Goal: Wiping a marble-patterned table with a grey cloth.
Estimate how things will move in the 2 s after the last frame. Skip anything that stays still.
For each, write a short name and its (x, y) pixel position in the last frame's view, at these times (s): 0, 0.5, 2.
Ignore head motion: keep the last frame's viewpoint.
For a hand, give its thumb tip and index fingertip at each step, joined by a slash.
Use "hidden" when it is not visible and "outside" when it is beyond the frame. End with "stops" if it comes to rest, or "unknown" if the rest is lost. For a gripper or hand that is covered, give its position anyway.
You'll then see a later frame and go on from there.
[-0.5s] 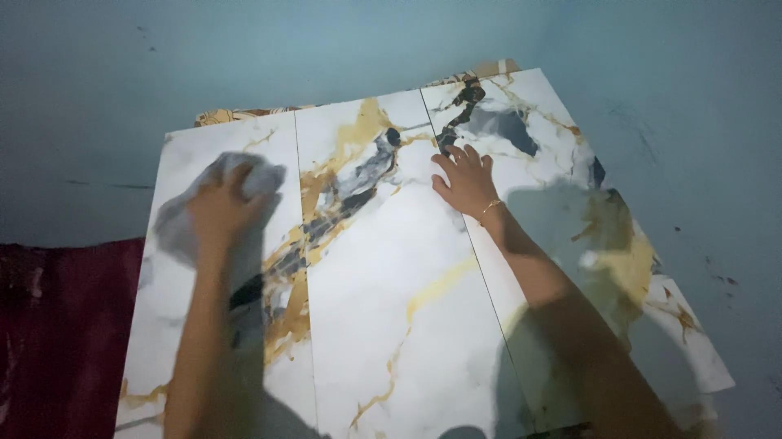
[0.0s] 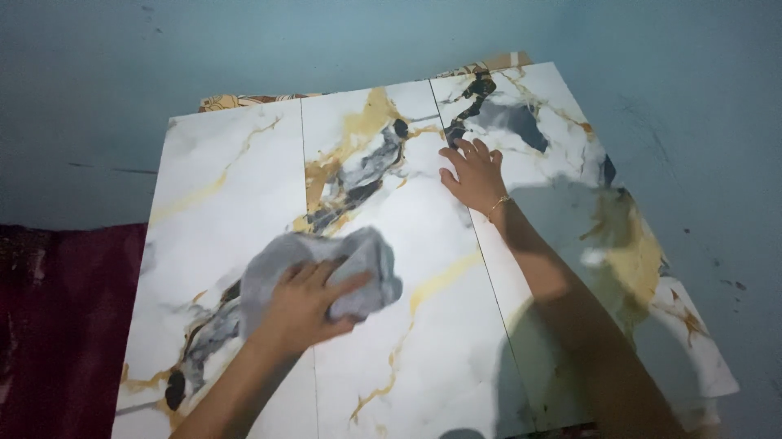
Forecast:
grey cloth: (320, 283) (209, 198) (231, 148)
left hand: (358, 323)/(368, 273) (248, 192)/(230, 159) (261, 125)/(245, 105)

